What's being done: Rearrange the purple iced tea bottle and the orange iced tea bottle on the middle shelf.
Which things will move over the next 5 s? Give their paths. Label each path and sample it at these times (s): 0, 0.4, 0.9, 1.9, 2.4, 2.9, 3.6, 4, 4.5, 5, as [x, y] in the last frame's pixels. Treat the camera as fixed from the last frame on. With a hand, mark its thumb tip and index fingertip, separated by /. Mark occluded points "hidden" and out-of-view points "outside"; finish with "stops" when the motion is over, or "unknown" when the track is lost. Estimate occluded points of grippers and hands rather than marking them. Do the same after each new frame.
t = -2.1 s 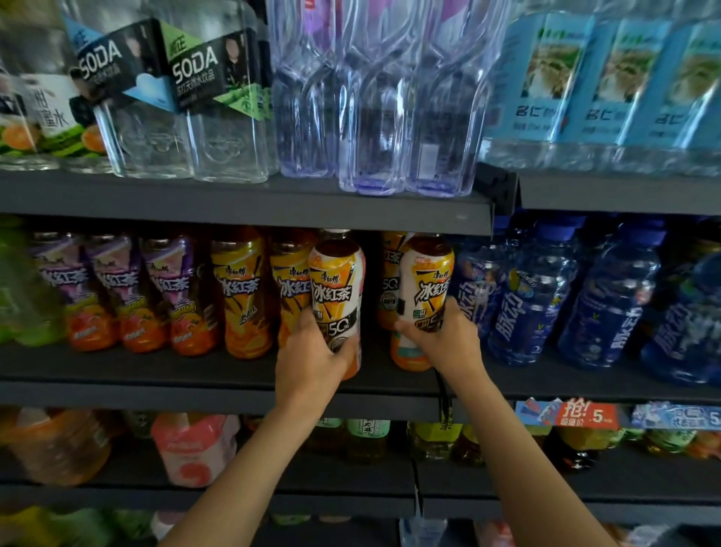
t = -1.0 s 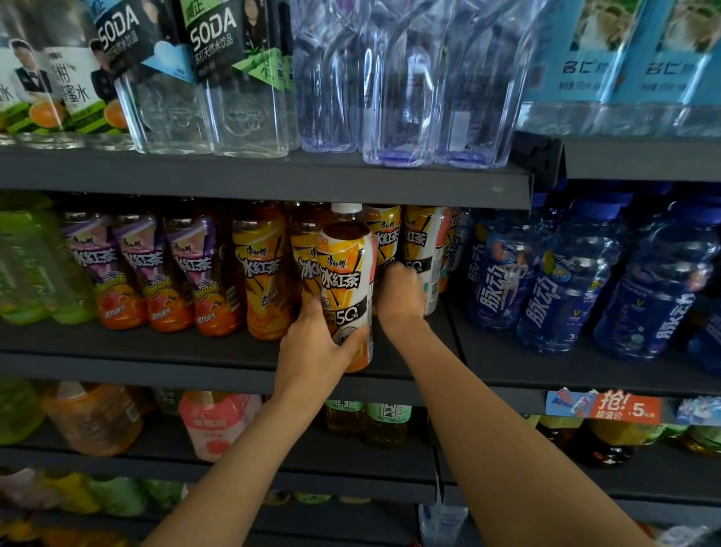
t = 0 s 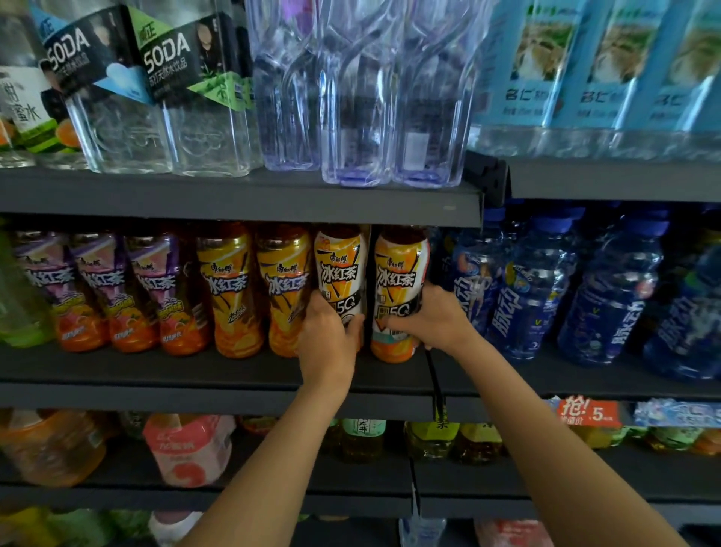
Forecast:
orange iced tea bottle with white and yellow label: [399, 293] [384, 304] [362, 308] [358, 309] [400, 291] [398, 293] [401, 292] [400, 301] [400, 301] hidden
orange iced tea bottle with white and yellow label: hidden [422, 256] [412, 255] [398, 272] hidden hidden hidden hidden hidden hidden
left hand: [358, 311]/[323, 289] [408, 318]/[359, 278] [386, 313]/[342, 277] [380, 336]/[342, 296] [411, 335]/[374, 294] [359, 318]/[314, 297] [338, 324]/[312, 297] [103, 347]/[88, 332] outside outside
right hand: [382, 319]/[390, 306] [377, 333]/[385, 324] [395, 266]/[427, 251] [379, 299]/[417, 279] [386, 320]/[407, 295] [385, 319]/[412, 303] [388, 317]/[423, 303] [206, 345]/[225, 317] [89, 297]/[116, 298] outside

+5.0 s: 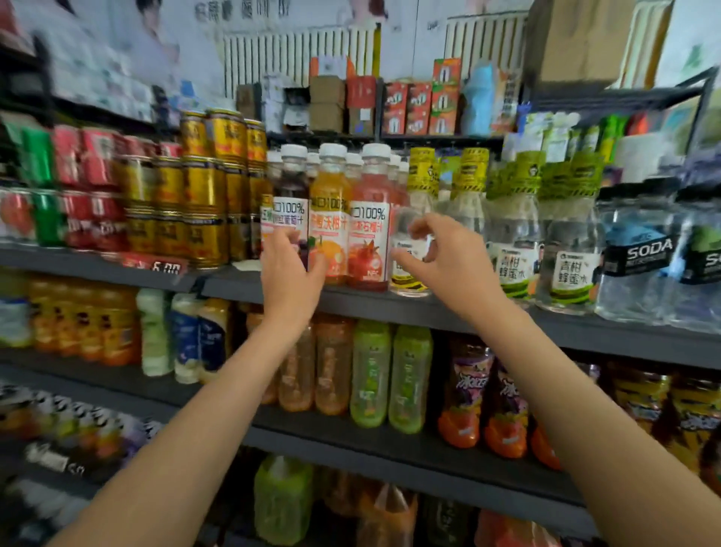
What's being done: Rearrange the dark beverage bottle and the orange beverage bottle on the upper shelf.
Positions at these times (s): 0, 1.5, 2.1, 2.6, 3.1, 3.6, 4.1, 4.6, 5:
left hand: [319, 247]/[298, 232] [306, 224]/[278, 196] [304, 227]/[275, 190] [304, 234]/[275, 190] [308, 240]/[271, 193] [311, 248]/[272, 188] [333, 275]/[336, 206] [336, 269]/[332, 210] [304, 230]/[278, 176]
right hand: [390, 249]/[407, 233] [347, 218]/[386, 144] [307, 214]/[344, 161] [304, 222]/[335, 168] [356, 242]/[372, 184] [316, 247]/[324, 187] [355, 254]/[360, 184] [347, 258]/[358, 191] [310, 246]/[324, 185]

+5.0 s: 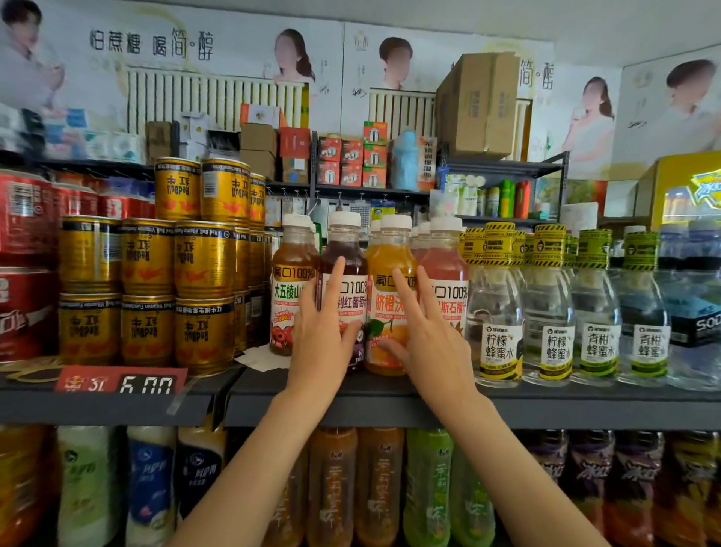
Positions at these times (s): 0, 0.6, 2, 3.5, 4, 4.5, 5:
left hand: [357, 314]/[342, 253] [280, 335]/[285, 301] [307, 324]/[265, 260] outside outside outside outside
right hand: [371, 336]/[397, 262] [288, 311]/[279, 273] [321, 342]/[327, 257] outside outside outside outside

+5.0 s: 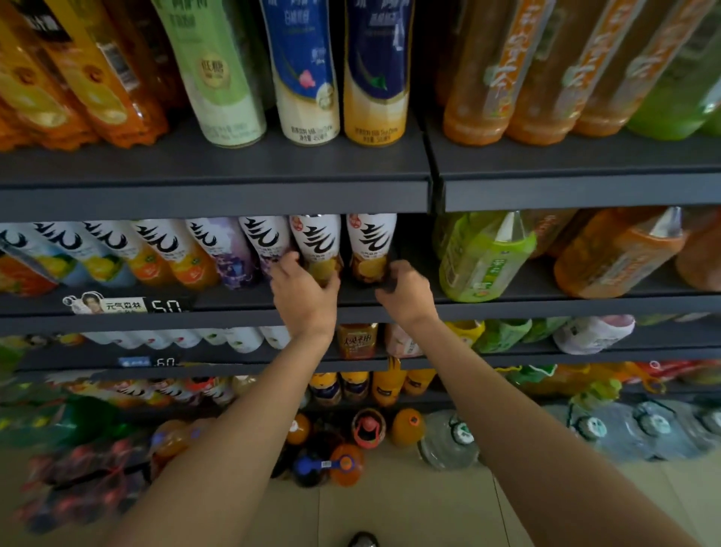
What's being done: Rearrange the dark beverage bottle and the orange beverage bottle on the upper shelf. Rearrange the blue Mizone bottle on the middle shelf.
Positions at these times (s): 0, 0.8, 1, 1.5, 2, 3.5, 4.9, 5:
left hand: [331, 271]/[297, 256] outside outside outside outside outside outside outside
right hand: [377, 289]/[389, 266] outside outside outside outside outside outside outside

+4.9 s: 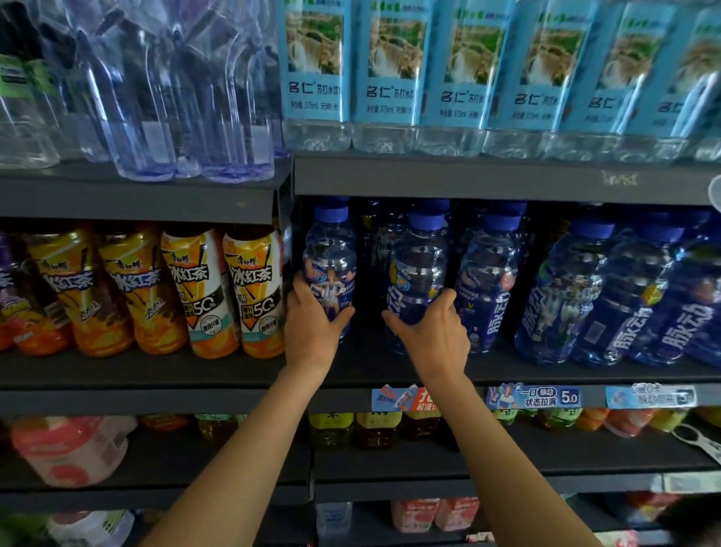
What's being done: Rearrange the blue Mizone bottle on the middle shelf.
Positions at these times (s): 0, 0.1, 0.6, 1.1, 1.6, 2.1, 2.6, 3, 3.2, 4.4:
blue Mizone bottle with yellow fruit label: [416, 282] [402, 289] [326, 306] [321, 304] [320, 303] [320, 303] [366, 301] [358, 303] [348, 304] [431, 291]
blue Mizone bottle with peach label: hidden hidden [427, 253] [431, 262] [431, 262] [431, 262] [433, 255] [395, 265] [386, 268] [381, 264]
blue Mizone bottle with lime label: hidden hidden [389, 251] [381, 239] [370, 248] [370, 250] hidden hidden hidden hidden
left hand: [350, 305]/[302, 269] [352, 303]/[305, 271] [349, 323]/[321, 280] [342, 323]/[314, 277] [340, 322]/[316, 279] [341, 324]/[318, 279] [390, 318]/[346, 268] [379, 321]/[346, 272] [368, 321]/[334, 271] [454, 293]/[397, 260]
right hand: [385, 311]/[438, 298] [369, 321]/[423, 306] [393, 285]/[396, 261] [378, 250]/[411, 228] [358, 287]/[388, 275] [355, 285]/[389, 264] [417, 272]/[462, 249] [380, 295]/[408, 287] [367, 314]/[383, 300] [420, 331]/[449, 314]

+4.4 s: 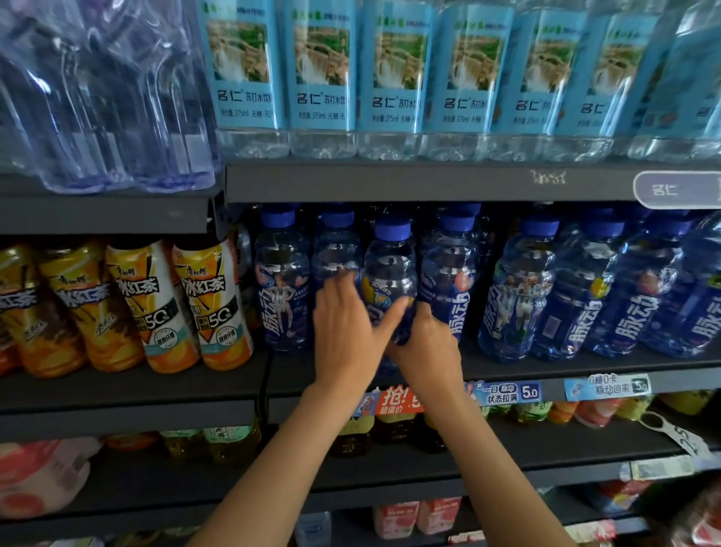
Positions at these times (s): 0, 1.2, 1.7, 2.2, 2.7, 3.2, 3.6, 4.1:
blue Mizone bottle with peach label: [448, 282] [448, 282] [431, 288] [382, 284] [387, 281] [391, 279] [388, 287] [352, 306]
left hand: [406, 294]/[353, 263] [341, 282]/[317, 234] [344, 324]/[307, 296] [329, 325]/[301, 295] [296, 313]/[247, 295] [299, 316]/[260, 288] [408, 305]/[361, 266] [377, 319]/[335, 273]
right hand: [380, 334]/[409, 316] [408, 293]/[412, 273] [409, 315]/[442, 295] [368, 320]/[384, 300] [373, 312]/[392, 296] [377, 313]/[394, 294] [387, 329]/[391, 305] [441, 288]/[479, 252]

